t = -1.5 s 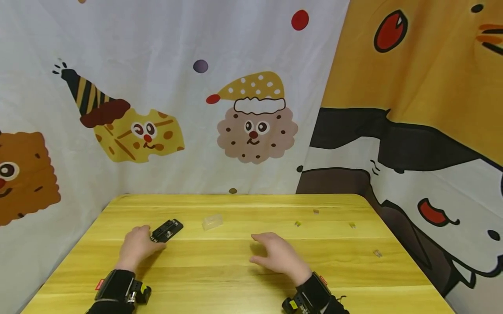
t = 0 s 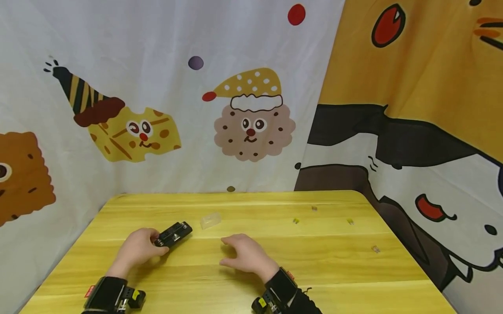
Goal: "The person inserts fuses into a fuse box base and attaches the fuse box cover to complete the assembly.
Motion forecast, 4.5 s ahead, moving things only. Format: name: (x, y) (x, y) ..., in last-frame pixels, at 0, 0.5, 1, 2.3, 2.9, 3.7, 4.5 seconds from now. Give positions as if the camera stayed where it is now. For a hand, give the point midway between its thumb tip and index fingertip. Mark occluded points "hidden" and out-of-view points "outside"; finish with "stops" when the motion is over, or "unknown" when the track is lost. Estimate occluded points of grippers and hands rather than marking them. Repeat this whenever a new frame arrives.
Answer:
black fuse box base: (173, 235) (199, 240) (218, 246) (251, 246) stops
left hand: (165, 246) (190, 249) (209, 254) (241, 250) stops
right hand: (223, 253) (226, 244) (233, 245) (265, 250) (265, 250) (265, 249) (293, 228)

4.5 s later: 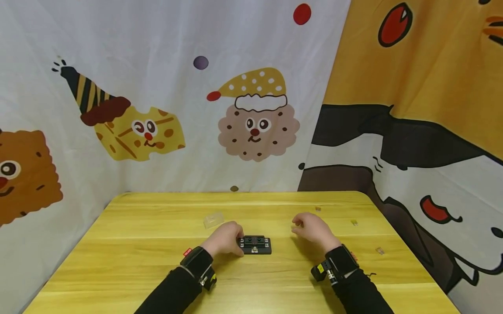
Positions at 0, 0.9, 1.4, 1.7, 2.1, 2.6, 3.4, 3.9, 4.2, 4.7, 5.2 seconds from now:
small yellow blade fuse: (299, 221) (299, 221) (298, 221) (298, 221) (299, 222) (297, 224) (276, 225) (259, 229) (252, 234) (248, 238) (247, 238)
right hand: (296, 228) (306, 219) (303, 222) (303, 222) (303, 223) (302, 223) (281, 222) (263, 228) (256, 232) (251, 235) (251, 237)

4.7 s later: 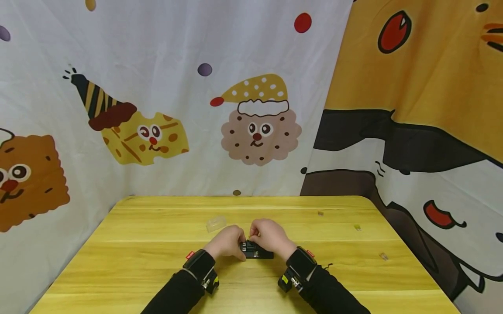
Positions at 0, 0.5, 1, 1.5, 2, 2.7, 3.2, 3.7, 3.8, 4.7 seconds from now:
right hand: (253, 239) (253, 240) (252, 242) (252, 243) (252, 243) (252, 243) (255, 236) (264, 235) (268, 234) (318, 230)

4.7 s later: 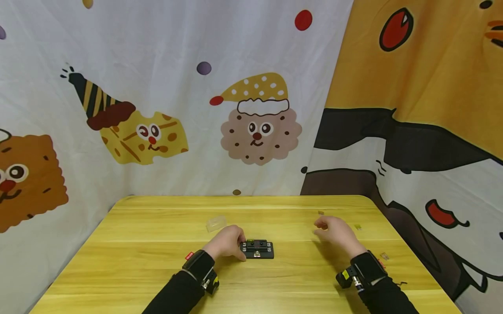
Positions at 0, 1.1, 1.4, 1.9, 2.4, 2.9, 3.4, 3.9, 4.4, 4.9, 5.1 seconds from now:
small brown blade fuse: (384, 256) (384, 256) (384, 256) (382, 255) (382, 255) (382, 257) (370, 254) (333, 243) (306, 241) (287, 242) (280, 240)
right hand: (318, 230) (381, 242) (384, 248) (386, 254) (387, 255) (388, 256) (377, 249) (338, 241) (311, 238) (290, 238) (283, 237)

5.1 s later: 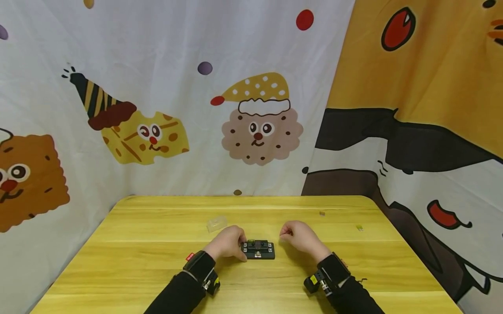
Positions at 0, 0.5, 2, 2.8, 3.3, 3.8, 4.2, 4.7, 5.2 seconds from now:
small brown blade fuse: (281, 241) (270, 239) (264, 242) stops
right hand: (284, 237) (272, 237) (266, 241) (265, 241) (265, 242) (265, 243) (266, 243) (281, 234) (311, 220)

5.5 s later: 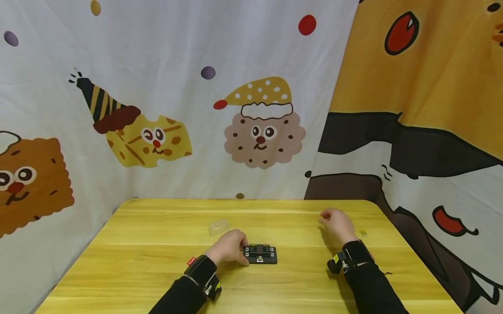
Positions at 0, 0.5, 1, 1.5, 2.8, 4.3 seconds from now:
small brown blade fuse: (325, 218) (325, 218) (324, 217) (324, 219) (307, 218) (266, 230)
right hand: (325, 220) (329, 216) (329, 220) (329, 222) (311, 218) (271, 231)

